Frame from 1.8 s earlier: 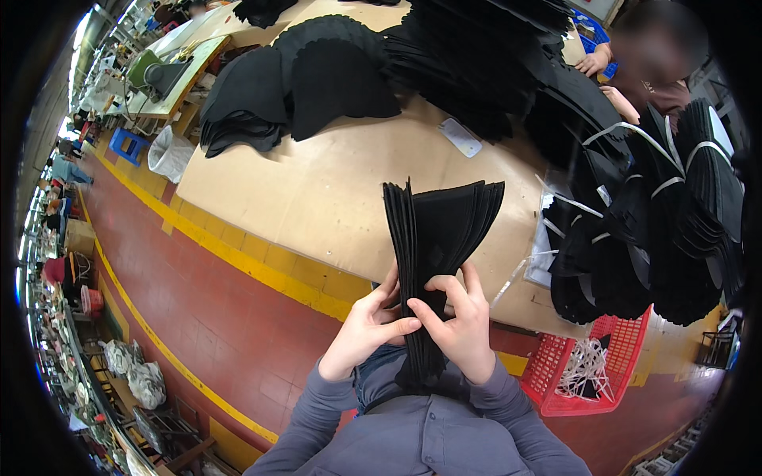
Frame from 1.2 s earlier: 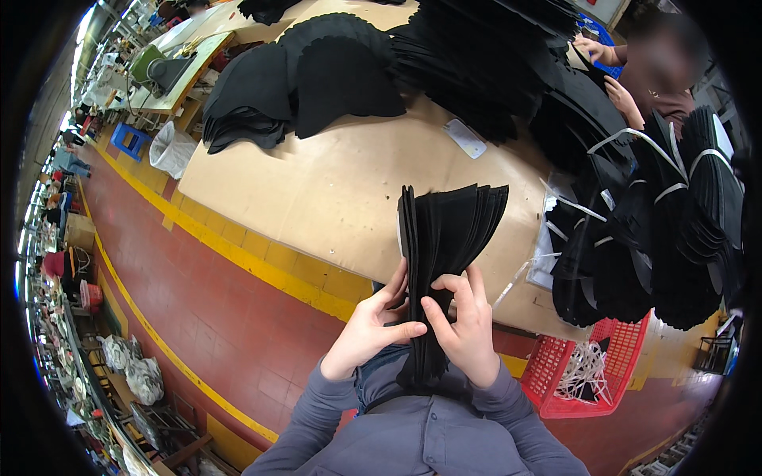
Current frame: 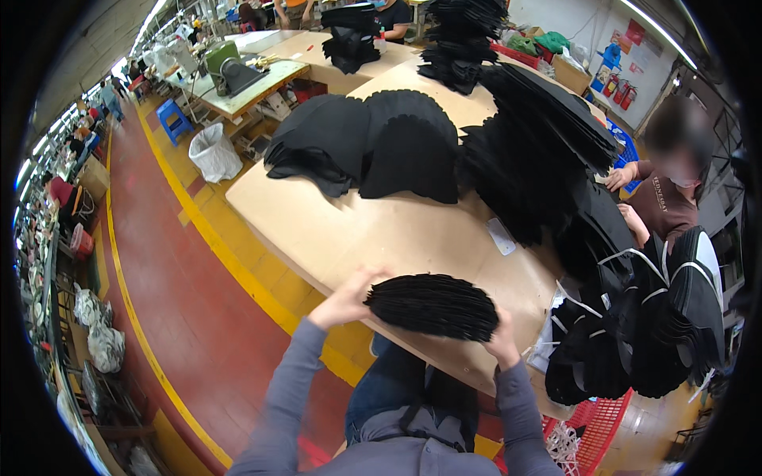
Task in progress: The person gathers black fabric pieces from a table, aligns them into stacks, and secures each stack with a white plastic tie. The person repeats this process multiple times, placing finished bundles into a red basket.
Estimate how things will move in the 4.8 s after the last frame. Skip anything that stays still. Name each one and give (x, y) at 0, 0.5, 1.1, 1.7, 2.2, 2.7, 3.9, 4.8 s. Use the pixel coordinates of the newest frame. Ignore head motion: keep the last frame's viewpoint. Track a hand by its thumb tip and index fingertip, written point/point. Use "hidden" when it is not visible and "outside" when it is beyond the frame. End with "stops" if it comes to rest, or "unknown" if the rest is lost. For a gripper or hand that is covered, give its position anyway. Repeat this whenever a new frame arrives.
stack of black fabric pieces: (431, 307) (511, 342) (511, 346) (453, 343) (369, 260) stops
stack of black fabric pieces with grey patches: (411, 158) (411, 158) (411, 158) (411, 158) (411, 158) (411, 158) (407, 142) (364, 101)
left hand: (387, 313)/(382, 265) (441, 376)/(475, 331) (434, 376)/(487, 358) (407, 329)/(417, 300) (337, 276)/(329, 260) (323, 163)/(312, 168) (385, 161)/(370, 142) (336, 108)/(344, 102)
right hand: (465, 324)/(470, 303) (509, 342)/(507, 321) (508, 357)/(507, 335) (477, 346)/(483, 326) (400, 288)/(406, 279) (436, 179)/(451, 162) (422, 155)/(443, 151) (407, 97)/(453, 94)

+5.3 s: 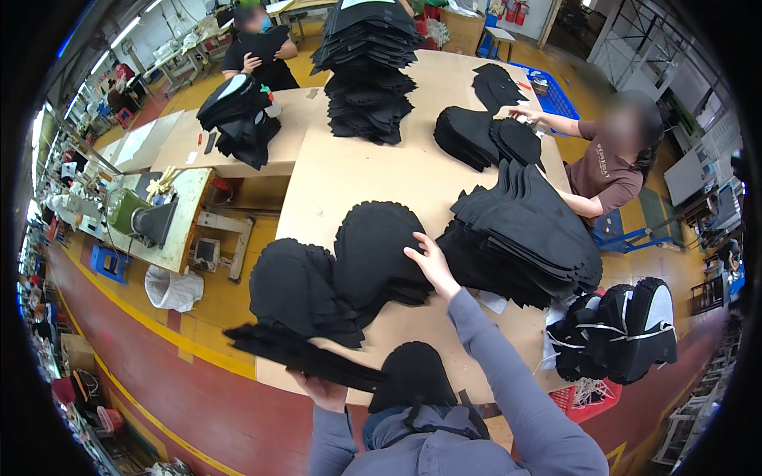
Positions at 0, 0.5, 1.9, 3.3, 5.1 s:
stack of black fabric pieces with grey patches: (310, 355) (279, 371) (480, 420) (500, 377) (514, 396)
left hand: (285, 367)/(299, 348) (263, 361)/(262, 355) (377, 400)/(381, 339) (500, 396)/(489, 377) (462, 412)/(462, 387)
right hand: (406, 253)/(418, 236) (393, 262)/(399, 252) (510, 401)/(559, 331) (543, 354)/(524, 338) (522, 397)/(556, 356)

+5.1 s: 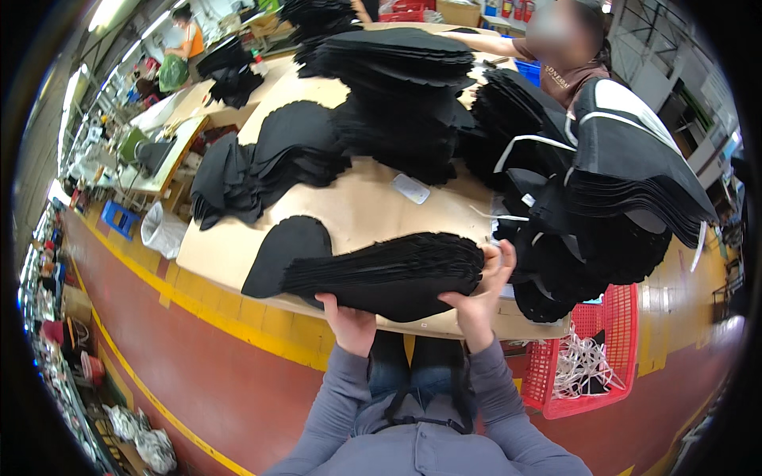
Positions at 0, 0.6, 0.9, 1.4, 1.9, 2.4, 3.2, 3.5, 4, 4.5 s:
stack of black fabric pieces with grey patches: (393, 274) (411, 268) (411, 282) (407, 293) (368, 306) (382, 311) (387, 299) (386, 294) (402, 281) (408, 275)
left hand: (318, 292)/(334, 264) (388, 308)/(363, 242) (388, 291)/(372, 230) (382, 317)/(377, 271) (345, 287)/(355, 274) (345, 297)/(347, 279) (405, 329)/(384, 311) (402, 319)/(390, 305) (409, 310)/(399, 284) (412, 311)/(390, 270)
right hand: (426, 300)/(488, 240) (437, 299)/(457, 259) (437, 315)/(446, 290) (434, 305)/(447, 279) (435, 316)/(429, 289) (431, 306)/(434, 271) (420, 329)/(401, 345) (426, 326)/(435, 300) (421, 305)/(423, 290) (434, 299)/(441, 279)

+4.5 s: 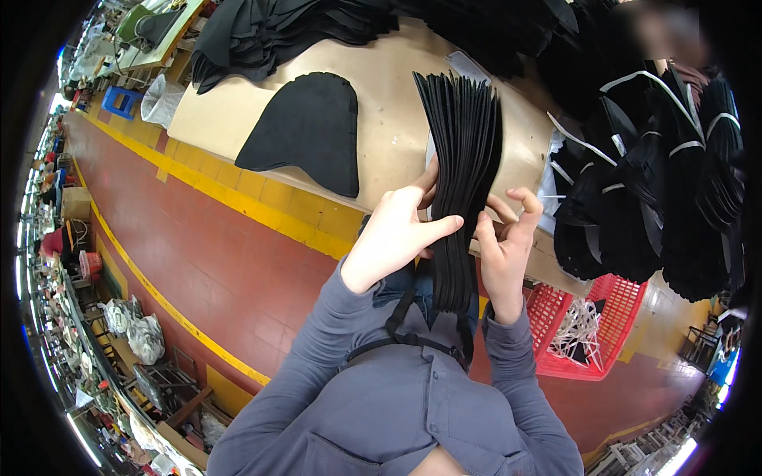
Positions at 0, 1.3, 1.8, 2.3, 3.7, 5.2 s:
stack of black fabric pieces with grey patches: (458, 173) (451, 180) (471, 188) stops
left hand: (456, 223)/(434, 160) (455, 223)/(442, 178) (460, 231)/(441, 172) (457, 234)/(451, 191) (451, 233)/(447, 190) (446, 247)/(437, 180)
right hand: (483, 214)/(498, 191) (480, 213)/(483, 209) (477, 219)/(487, 213) (469, 221)/(478, 215) (468, 219)/(469, 218) (455, 221)/(462, 216)

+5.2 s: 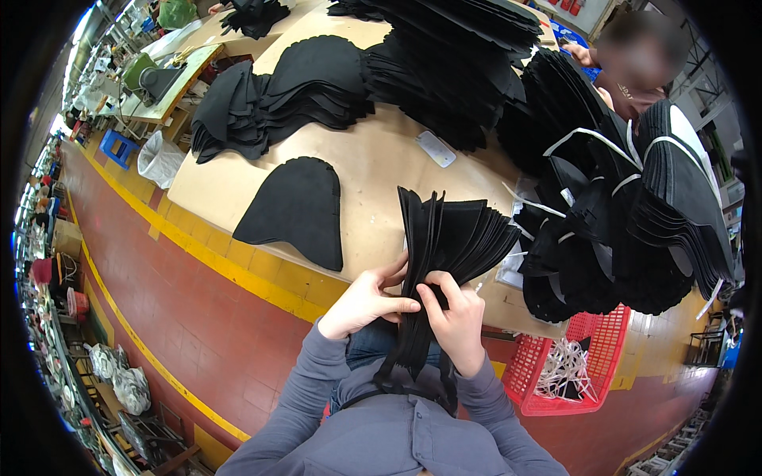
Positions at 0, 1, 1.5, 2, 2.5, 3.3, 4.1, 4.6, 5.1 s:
stack of black fabric pieces with grey patches: (438, 252) (448, 264) (432, 256) (297, 195) (313, 213) (366, 233) (386, 244) stops
few black fabric pieces: (411, 226) (322, 57) (315, 63) stops
white plastic tie: hidden hidden hidden hidden hidden hidden (556, 365) (480, 347) (379, 353)
left hand: (418, 309)/(409, 253) (296, 79)/(292, 77) (392, 297)/(416, 300) (260, 192)/(260, 170) (287, 213)/(291, 213) (325, 253)/(325, 233) (305, 220)/(302, 207) (429, 351)/(449, 341) (311, 353)/(313, 331)
right hand: (425, 287)/(430, 282) (439, 291)/(456, 280) (436, 291)/(472, 284) (339, 255)/(341, 227) (336, 231)/(350, 224) (403, 278)/(421, 243) (557, 362)/(559, 364) (505, 360)/(509, 350) (560, 378)/(592, 347)

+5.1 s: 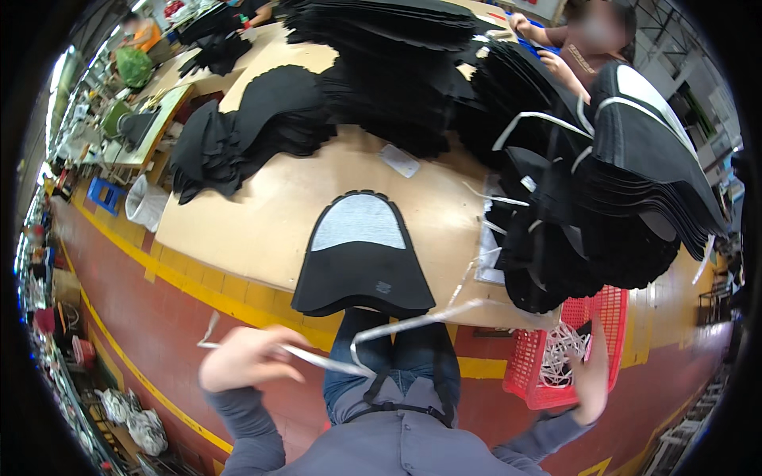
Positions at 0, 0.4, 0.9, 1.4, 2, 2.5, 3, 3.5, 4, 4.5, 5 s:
stack of black fabric pieces with grey patches: (361, 259) (361, 259) (361, 259) (375, 278) (396, 327) (370, 265) (377, 252) (369, 253) stops
white plastic tie: (363, 363) (327, 291) (369, 258) (375, 276) (397, 332) (377, 300) (424, 263) (417, 230) (380, 247) (363, 185) (340, 245)
left hand: (297, 368)/(298, 347) (223, 277)/(226, 259) (309, 268)/(315, 272) (324, 294)/(332, 290) (344, 337)/(351, 331) (305, 274)/(318, 257) (323, 254)/(333, 251) (350, 224)/(361, 207) (315, 219)/(326, 227) (337, 235)/(342, 236) (320, 230)/(329, 238)
right hand: (560, 369)/(589, 334) (445, 331)/(439, 327) (441, 255)/(444, 258) (432, 279)/(423, 291) (438, 329)/(427, 331) (445, 270)/(430, 257) (446, 263)/(429, 252) (397, 193)/(401, 208) (316, 246)/(318, 246) (348, 227)/(344, 221) (351, 218)/(362, 243)

